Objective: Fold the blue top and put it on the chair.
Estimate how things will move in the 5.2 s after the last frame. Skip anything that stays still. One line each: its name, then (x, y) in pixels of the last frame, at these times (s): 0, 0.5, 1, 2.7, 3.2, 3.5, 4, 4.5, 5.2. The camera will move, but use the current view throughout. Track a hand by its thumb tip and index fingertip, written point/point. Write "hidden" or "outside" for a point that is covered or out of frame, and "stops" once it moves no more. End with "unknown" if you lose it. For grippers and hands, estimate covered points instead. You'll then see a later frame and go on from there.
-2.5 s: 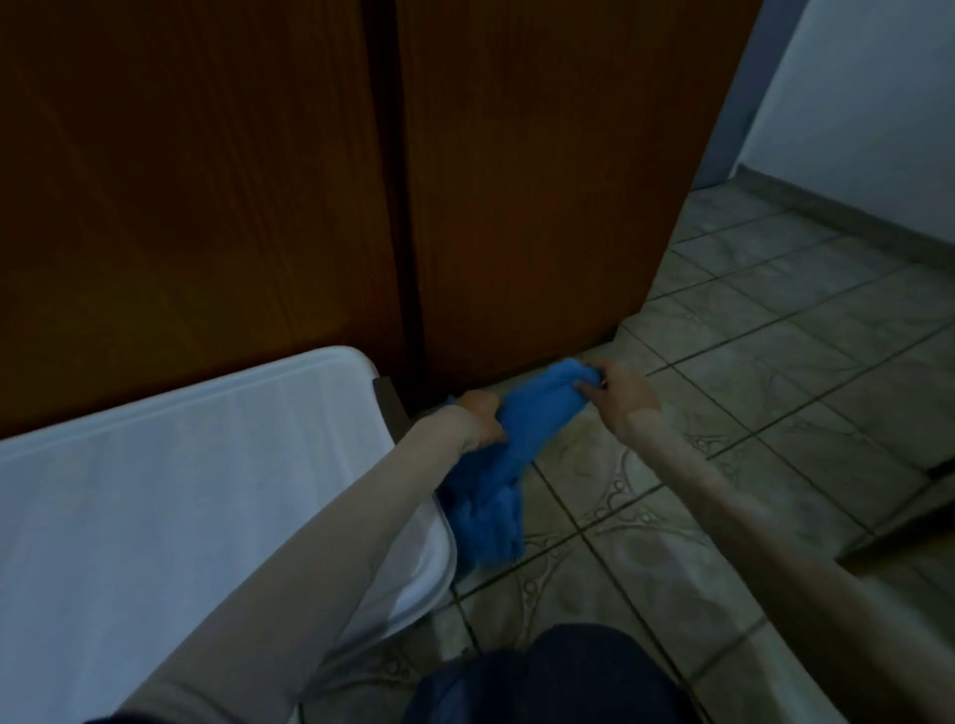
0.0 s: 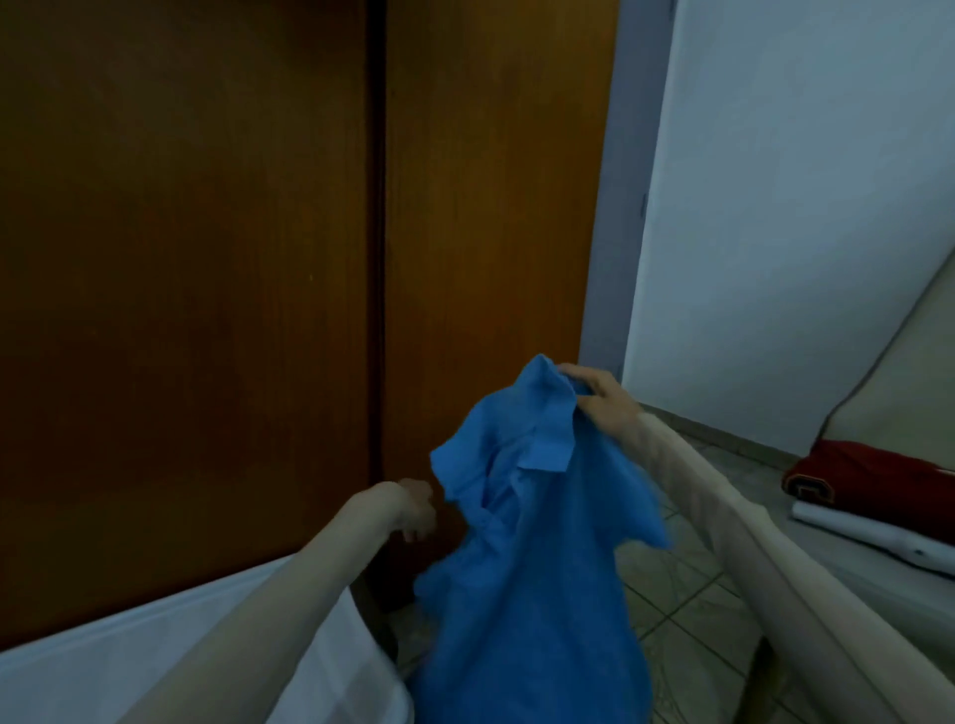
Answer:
blue polo shirt: hidden (626, 563) (584, 522) (149, 654) outside outside outside stops

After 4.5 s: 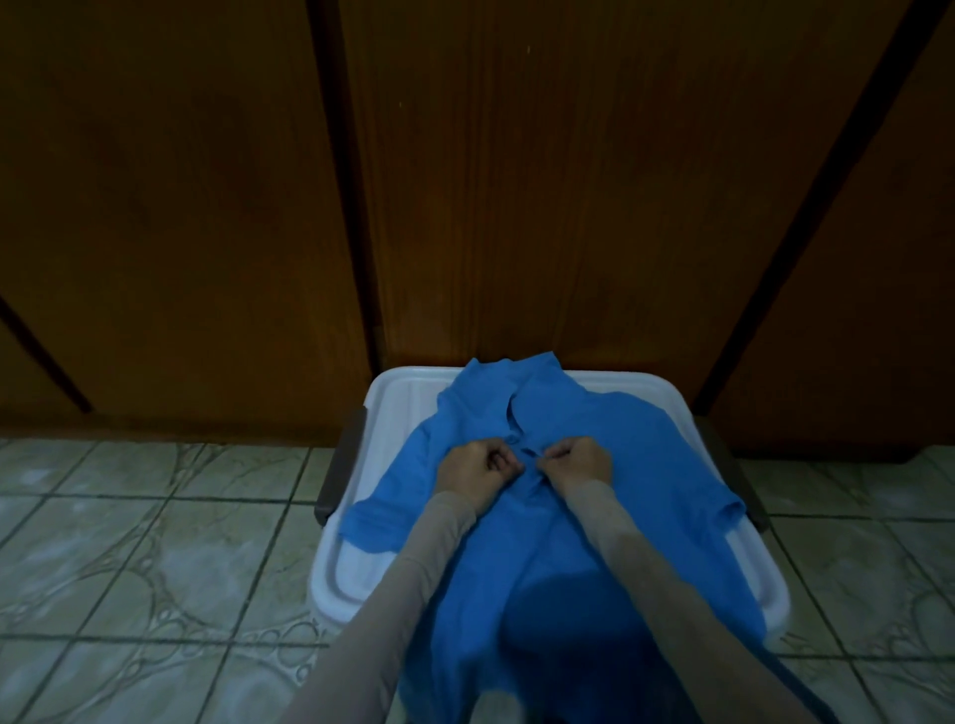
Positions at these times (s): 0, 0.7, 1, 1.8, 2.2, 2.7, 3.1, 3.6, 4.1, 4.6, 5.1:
left hand: (516, 466)/(516, 468) (515, 458)/(517, 464) (514, 456)/(516, 462) (516, 460)/(521, 461) (513, 461)/(513, 463) (488, 465)/(499, 453) (490, 448)/(488, 454) (508, 453)/(504, 455) (510, 454)/(503, 462) (511, 452)/(511, 459) (511, 459)/(515, 461)
right hand: (538, 458)/(542, 466) (527, 463)/(532, 458) (521, 464)/(527, 461) (516, 468)/(524, 470) (524, 463)/(528, 471) (543, 447)/(532, 445) (518, 466)/(548, 459) (536, 464)/(533, 449) (527, 459)/(531, 455) (522, 463)/(526, 454) (523, 465)/(528, 466)

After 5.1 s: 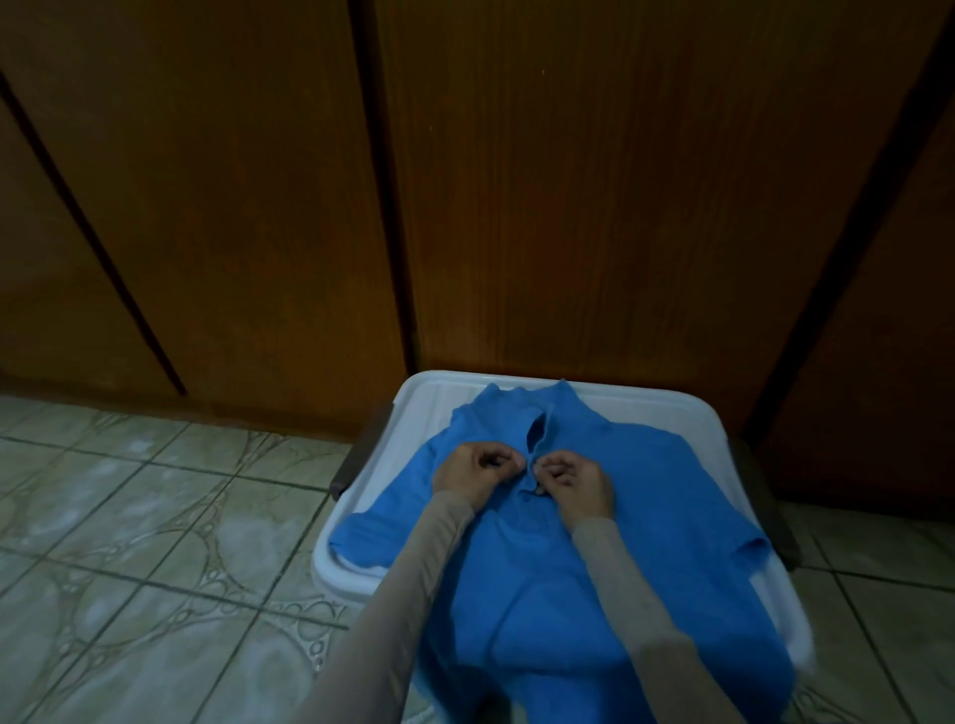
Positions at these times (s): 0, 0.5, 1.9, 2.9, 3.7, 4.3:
blue polo shirt: (549, 560) (549, 560) (548, 561) (564, 606) (572, 594) (578, 616)
left hand: (521, 462)/(524, 464) (526, 462)/(527, 462) (501, 457)/(506, 428) (527, 469)/(497, 459) (487, 424)/(488, 443) (471, 456)/(487, 455)
right hand: (533, 469)/(535, 470) (528, 467)/(534, 472) (549, 464)/(552, 429) (595, 482)/(606, 476) (638, 447)/(641, 447) (642, 485)/(650, 483)

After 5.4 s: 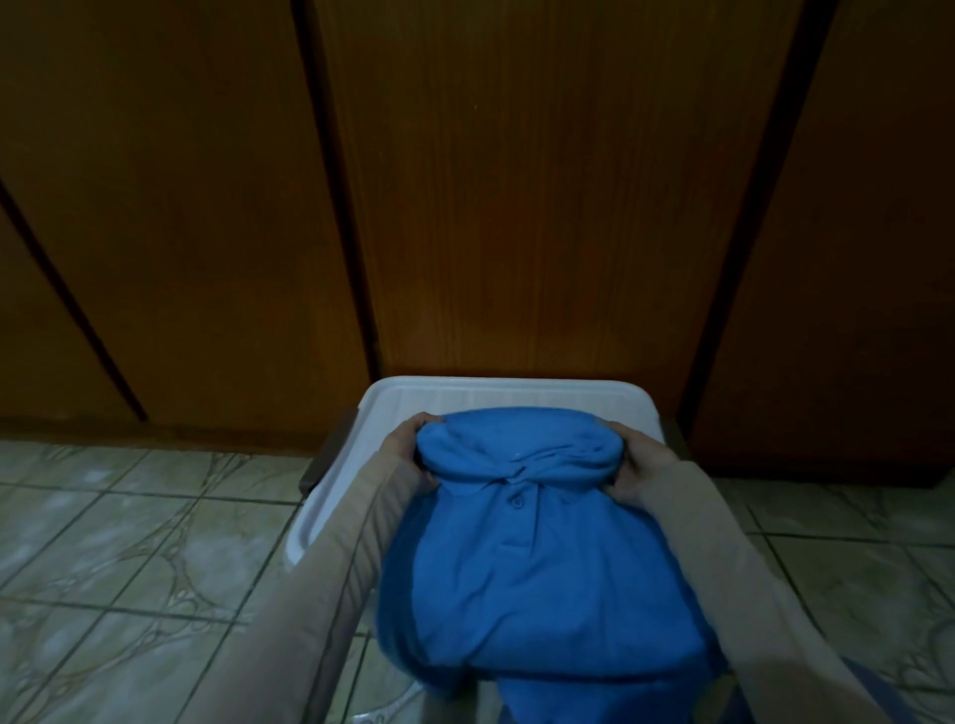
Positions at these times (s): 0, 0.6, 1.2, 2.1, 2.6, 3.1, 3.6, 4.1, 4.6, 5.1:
blue polo shirt: (537, 567) (537, 564) (541, 570) (547, 571) (547, 571) (565, 573) (559, 566) (560, 560) (551, 566) (539, 568)
left hand: (455, 424)/(451, 428) (442, 419)/(434, 415) (463, 424)/(447, 410) (477, 399)/(483, 392) (480, 420)/(488, 392) (560, 405)/(566, 399) (540, 390)/(544, 384) (571, 443)/(566, 416) (547, 448)/(544, 434) (426, 420)/(461, 412)
right hand: (585, 420)/(569, 433) (574, 446)/(568, 439) (590, 448)/(601, 432) (564, 493)/(585, 468) (567, 449)/(596, 440) (581, 454)/(599, 427) (567, 439)/(584, 424) (586, 418)/(590, 414) (581, 425)/(568, 423) (575, 431)/(568, 426)

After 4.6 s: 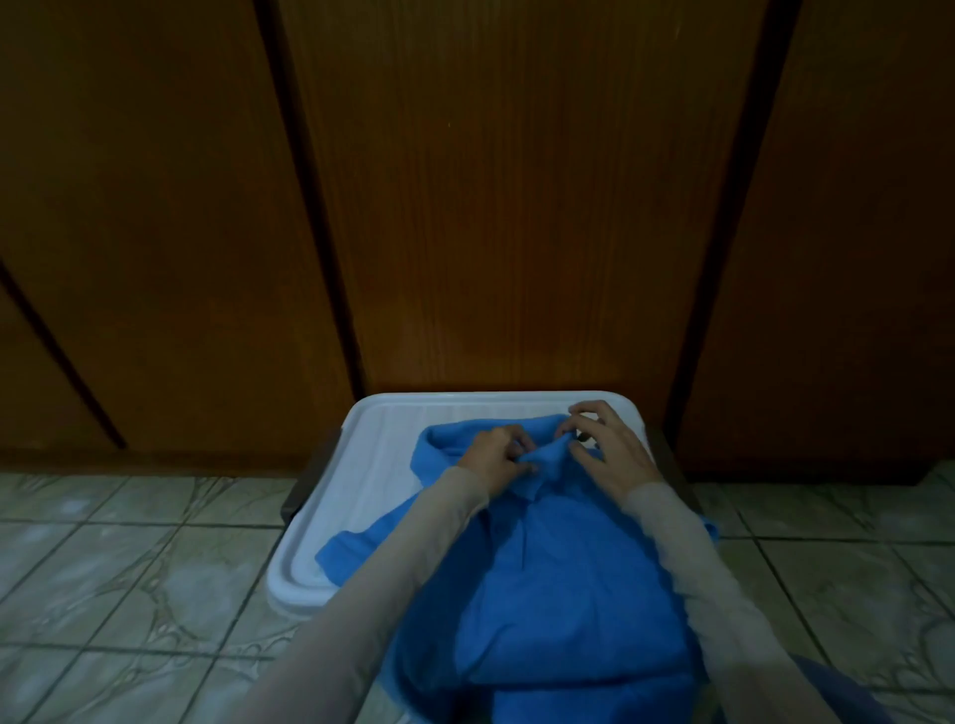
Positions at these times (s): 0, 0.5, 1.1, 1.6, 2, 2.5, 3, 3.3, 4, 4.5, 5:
blue polo shirt: (540, 585) (528, 587) (529, 592) (532, 565) (531, 541) (551, 554) (551, 551) (541, 555) (547, 562) (576, 479) (611, 326)
left hand: (532, 463)/(529, 449) (410, 439)/(446, 430) (473, 470)/(461, 438) (489, 466)/(471, 427) (489, 441)/(476, 406) (416, 481)/(430, 461) (378, 470)/(391, 456) (355, 477)/(381, 444) (408, 417)/(424, 417) (469, 228)/(489, 228) (586, 25)/(596, 52)
right hand: (565, 439)/(553, 437) (560, 445)/(553, 439) (533, 477)/(550, 442) (523, 467)/(546, 426) (527, 437)/(546, 402) (443, 496)/(462, 496) (459, 505)/(458, 511) (474, 509)/(483, 499) (423, 497)/(442, 459) (554, 370)/(547, 301) (659, 235)/(688, 204)

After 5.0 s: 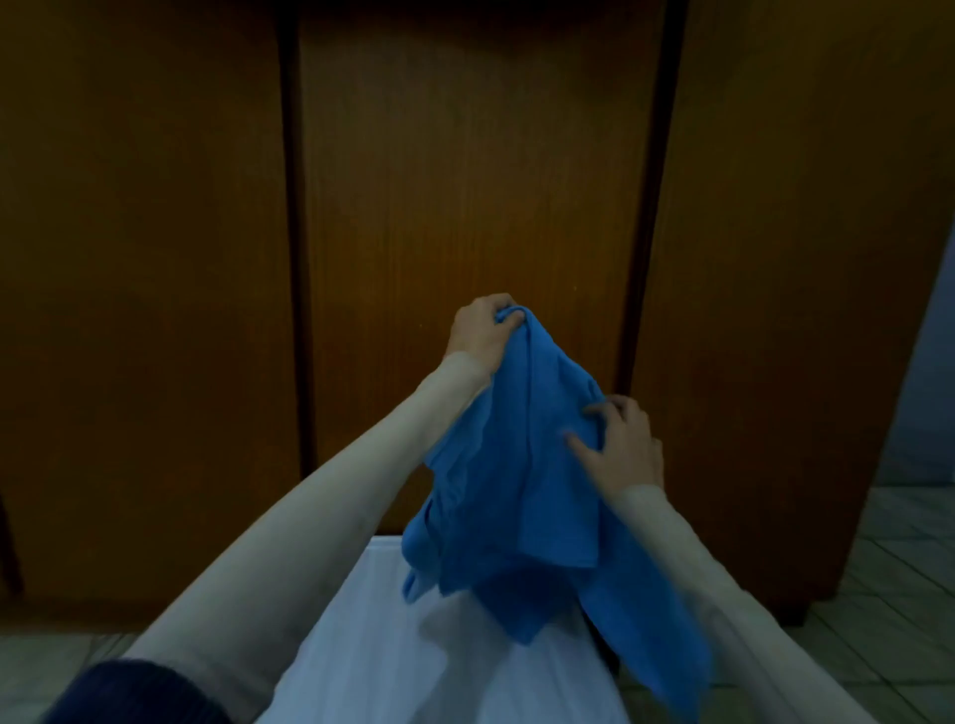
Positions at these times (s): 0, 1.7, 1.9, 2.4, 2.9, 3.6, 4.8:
blue polo shirt: (537, 493) (478, 595) (471, 639) (459, 658) (462, 659) (448, 635) (448, 631)
left hand: (517, 308)/(523, 321) (395, 473)/(402, 460) (429, 546)/(419, 541) (433, 566)/(412, 549) (436, 592)/(427, 555) outside/(482, 645) (477, 692)/(453, 663)
right hand: (566, 430)/(585, 408) (573, 460)/(573, 458) (541, 522)/(545, 497) (473, 592)/(510, 542) (513, 614)/(519, 574) outside/(549, 684) (541, 723)/(556, 682)

